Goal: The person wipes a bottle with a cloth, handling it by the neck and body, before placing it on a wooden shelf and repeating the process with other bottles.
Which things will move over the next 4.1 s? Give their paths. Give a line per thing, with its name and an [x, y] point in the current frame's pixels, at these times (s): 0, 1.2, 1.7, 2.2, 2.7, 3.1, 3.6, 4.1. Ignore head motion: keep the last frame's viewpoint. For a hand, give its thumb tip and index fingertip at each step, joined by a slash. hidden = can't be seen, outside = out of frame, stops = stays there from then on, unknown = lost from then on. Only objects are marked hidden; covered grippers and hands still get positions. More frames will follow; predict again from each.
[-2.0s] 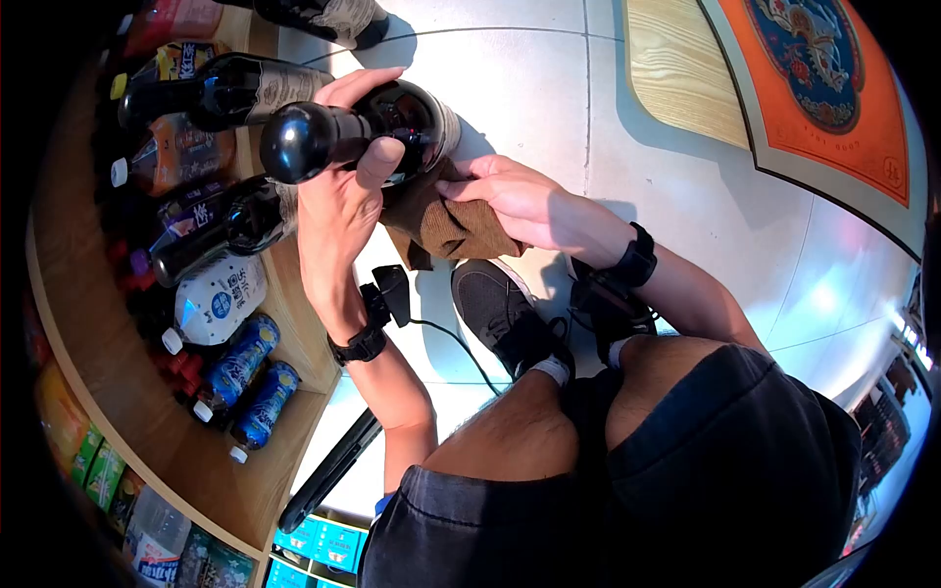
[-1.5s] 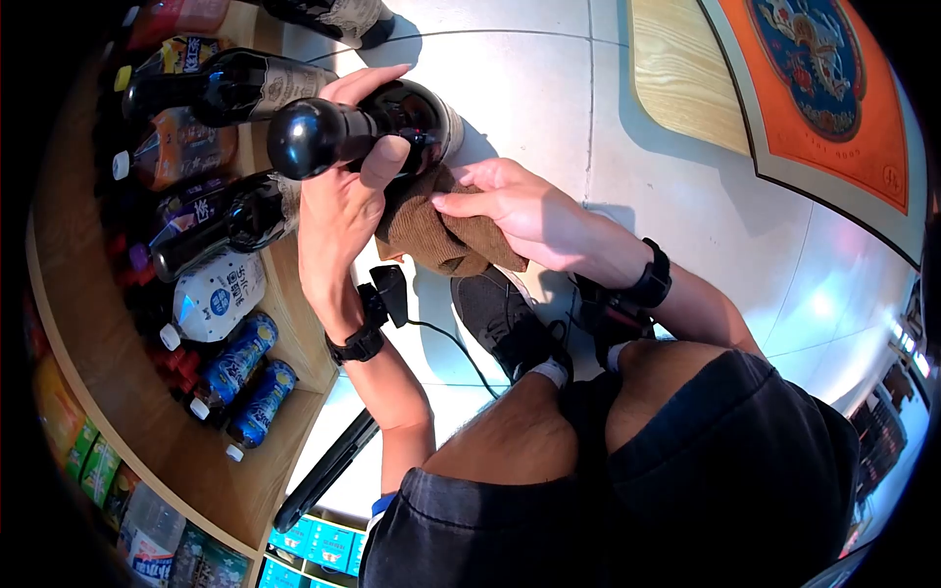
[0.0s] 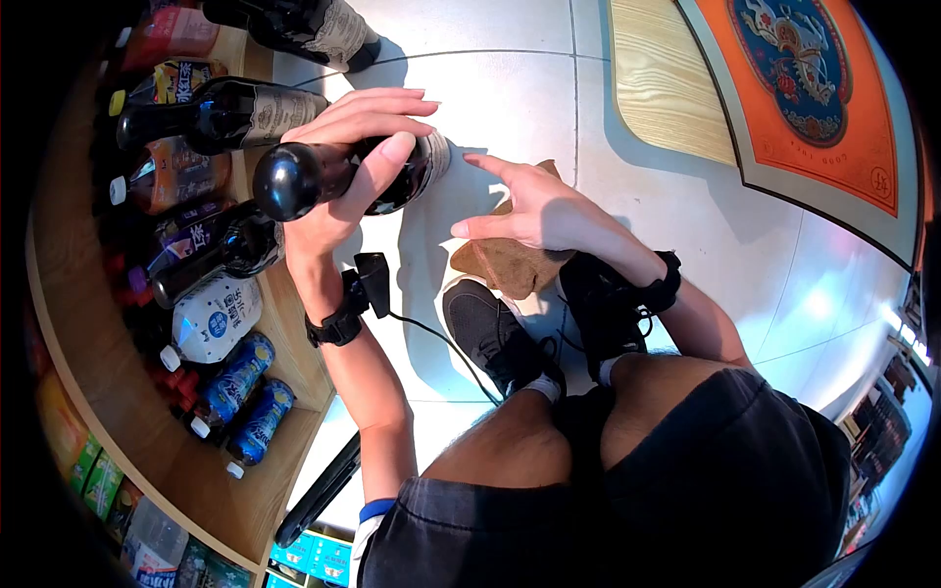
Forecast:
dark wine bottle: [379, 168] [387, 120] [392, 120] [405, 114] [414, 114] [418, 101] [399, 101] [398, 101]
brown cloth: [509, 253] [478, 227] [485, 212] [498, 204] [504, 203] [516, 114] [447, 79] [442, 86]
left hand: [413, 143]/[425, 122] [378, 68]/[377, 65] [394, 64]/[384, 54] [424, 60]/[421, 44] [431, 61]/[427, 47] [456, 93]/[417, 40] [445, 108]/[357, 10] [437, 107]/[362, 8]
right hand: [458, 232]/[472, 156] [407, 190]/[436, 75] [410, 184]/[415, 72] [432, 175]/[434, 73] [442, 180]/[444, 88] [539, 136]/[512, 61] [432, 146]/[423, 65] [423, 151]/[421, 72]

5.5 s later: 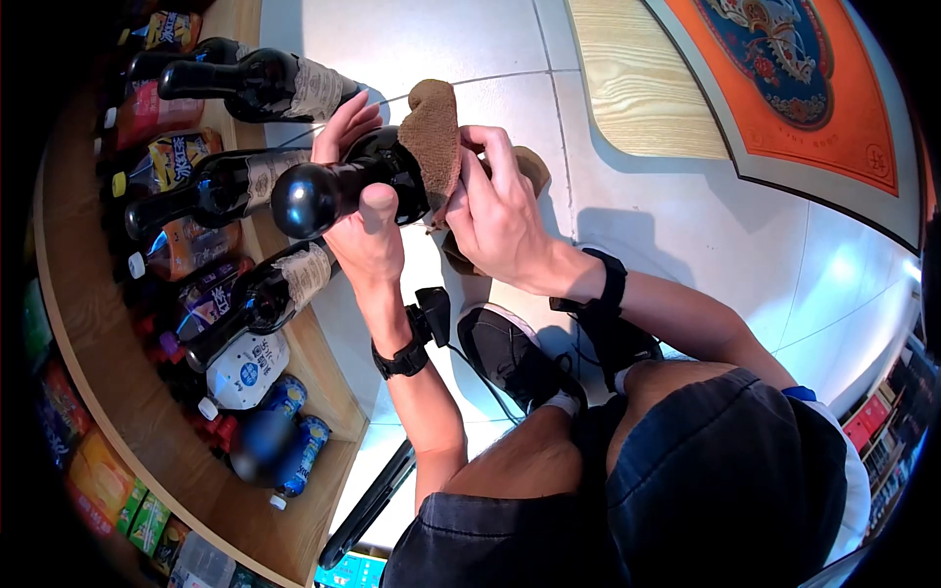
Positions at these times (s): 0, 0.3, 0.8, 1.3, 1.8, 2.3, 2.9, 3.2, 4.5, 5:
dark wine bottle: [382, 176] [384, 175] [387, 172] [393, 171] [395, 169] [394, 165] [392, 160] [388, 161] [393, 165] [390, 170]
brown cloth: [438, 165] [442, 163] [450, 163] [461, 178] [464, 191] [469, 207] [473, 212] [476, 218] [474, 214] [467, 200]
left hand: [388, 194]/[359, 93] [385, 192]/[367, 96] [383, 193]/[377, 100] [386, 190]/[381, 108] [388, 187]/[386, 110] [389, 187]/[388, 112] [393, 189]/[389, 114] [391, 187]/[387, 113] [396, 179]/[387, 113] [398, 176]/[388, 114]
right hand: [444, 194]/[446, 143] [444, 194]/[450, 150] [454, 192]/[464, 171] [468, 198]/[469, 183] [480, 199]/[469, 175] [474, 184]/[470, 167] [477, 190]/[469, 167] [477, 185]/[464, 154] [483, 198]/[477, 175] [472, 197]/[466, 174]

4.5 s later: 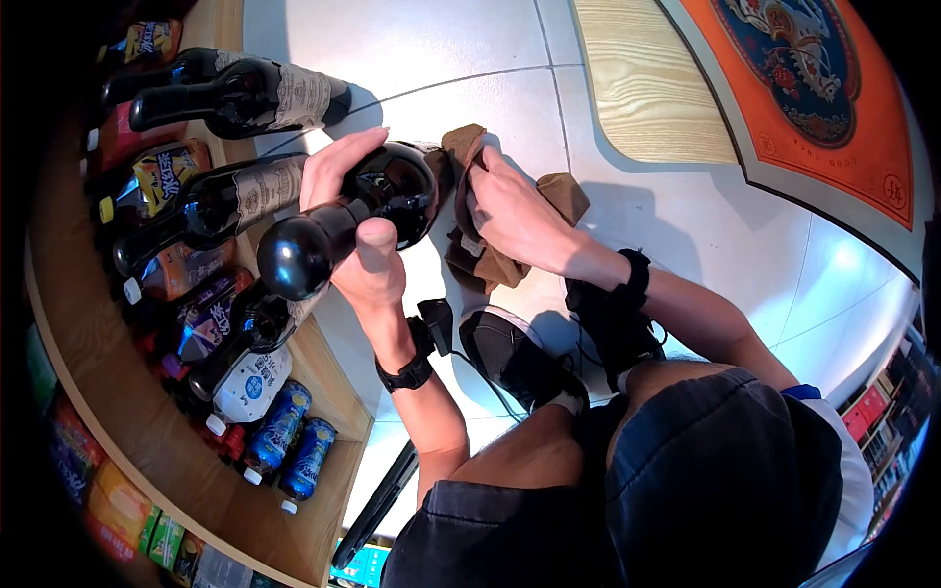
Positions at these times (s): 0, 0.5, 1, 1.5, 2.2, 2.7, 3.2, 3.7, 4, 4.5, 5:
brown cloth: [473, 220] [466, 213] [484, 225] [485, 235] [473, 241] [474, 241] [465, 230] [459, 226] [445, 215] [409, 268] [459, 399]
left hand: [389, 226]/[376, 130] [391, 220]/[377, 131] [382, 208]/[380, 131] [382, 204]/[380, 131] [390, 211]/[374, 132] [400, 234]/[298, 131] [401, 226]/[352, 137] [393, 213]/[360, 142] [383, 182]/[356, 136] [399, 359]/[269, 269] [467, 358]/[348, 351]
right hand: [482, 205]/[475, 180] [472, 210]/[464, 185] [481, 162]/[475, 143] [478, 191]/[481, 173] [455, 209]/[464, 189] [460, 208]/[466, 183] [456, 228]/[467, 198] [442, 250]/[455, 226] [419, 277]/[400, 211] [431, 294]/[425, 219] [712, 348]/[695, 300]

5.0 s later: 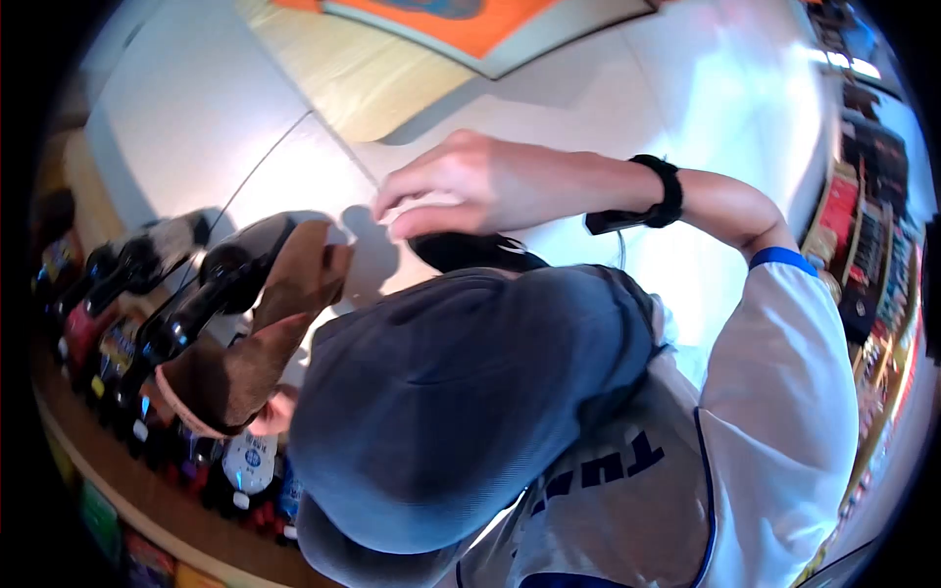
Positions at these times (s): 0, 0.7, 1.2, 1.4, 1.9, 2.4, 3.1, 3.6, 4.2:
brown cloth: [253, 350] [198, 373] [197, 364] [202, 365] [219, 368] [257, 340] [341, 251] [328, 252] [297, 276]
left hand: [249, 329]/[190, 341] [286, 349]/[242, 338] [295, 356]/[256, 343] [285, 355]/[250, 343] [274, 361]/[243, 351] [267, 346]/[242, 335] [361, 278]/[346, 271] [242, 314]/[156, 277] [231, 279]/[208, 249]
right hand: [400, 239]/[381, 217] [662, 240]/[655, 256] [635, 352]/[621, 344] [641, 362]/[634, 344] [653, 361]/[646, 342] [636, 296]/[634, 292] [366, 249]/[338, 224] [318, 235]/[320, 210] [291, 234]/[279, 240]

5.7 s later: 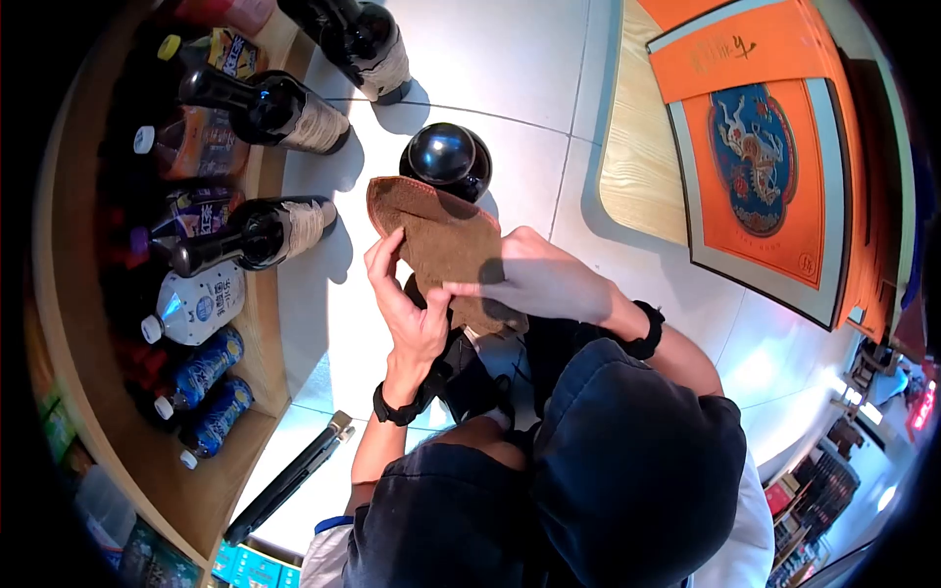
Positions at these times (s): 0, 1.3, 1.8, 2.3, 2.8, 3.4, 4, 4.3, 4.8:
brown cloth: [444, 250] [444, 202] [437, 201] [431, 203] [439, 221] [459, 243] [463, 246] [456, 245] [394, 205]
left hand: [461, 279]/[396, 231] [437, 206]/[409, 120] [415, 184]/[406, 134] [404, 197]/[401, 148] [413, 196]/[406, 160] [418, 192]/[416, 161] [418, 193]/[419, 164] [412, 190]/[415, 170] [359, 185]/[364, 163]
right hand: [454, 290]/[489, 277] [453, 216]/[458, 113] [441, 231]/[454, 117] [445, 226]/[458, 119] [453, 227]/[457, 117] [459, 216]/[461, 117] [458, 215]/[457, 118] [437, 228]/[457, 117] [422, 223]/[452, 111]

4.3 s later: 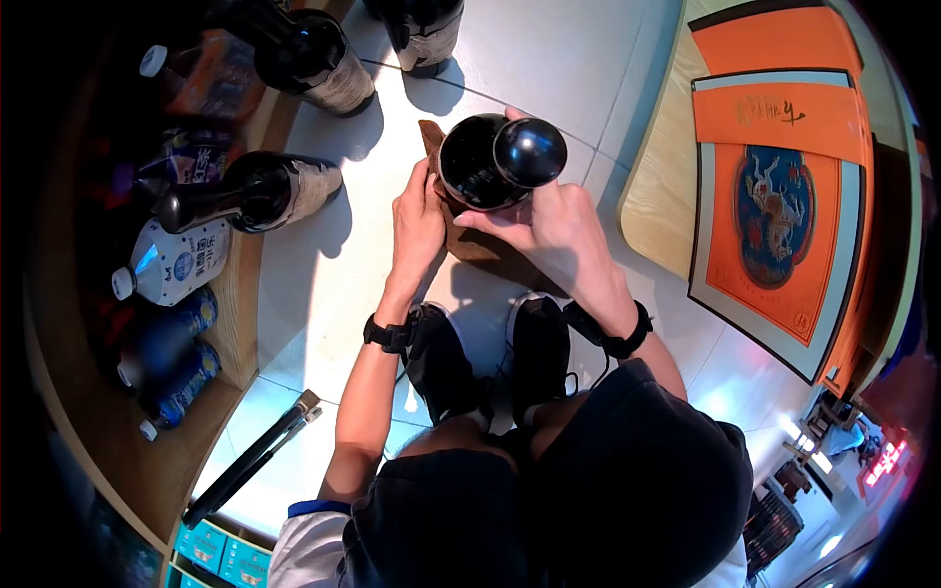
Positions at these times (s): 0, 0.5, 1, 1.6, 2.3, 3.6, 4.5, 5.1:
brown cloth: [468, 240] [426, 190] [478, 156] [457, 178] [440, 192] [450, 245] [460, 255] [458, 250]
left hand: [433, 173]/[438, 153] [394, 159]/[400, 135] [479, 142]/[507, 119] [456, 119]/[491, 109] [434, 126]/[467, 116] [432, 158]/[445, 156] [434, 182]/[461, 191] [432, 193]/[460, 195]
right hand: [466, 222]/[515, 110] [454, 215]/[518, 104] [466, 201]/[539, 110] [455, 213]/[565, 90] [454, 207]/[562, 90] [457, 212]/[522, 126] [457, 209]/[518, 128] [456, 226]/[518, 129]

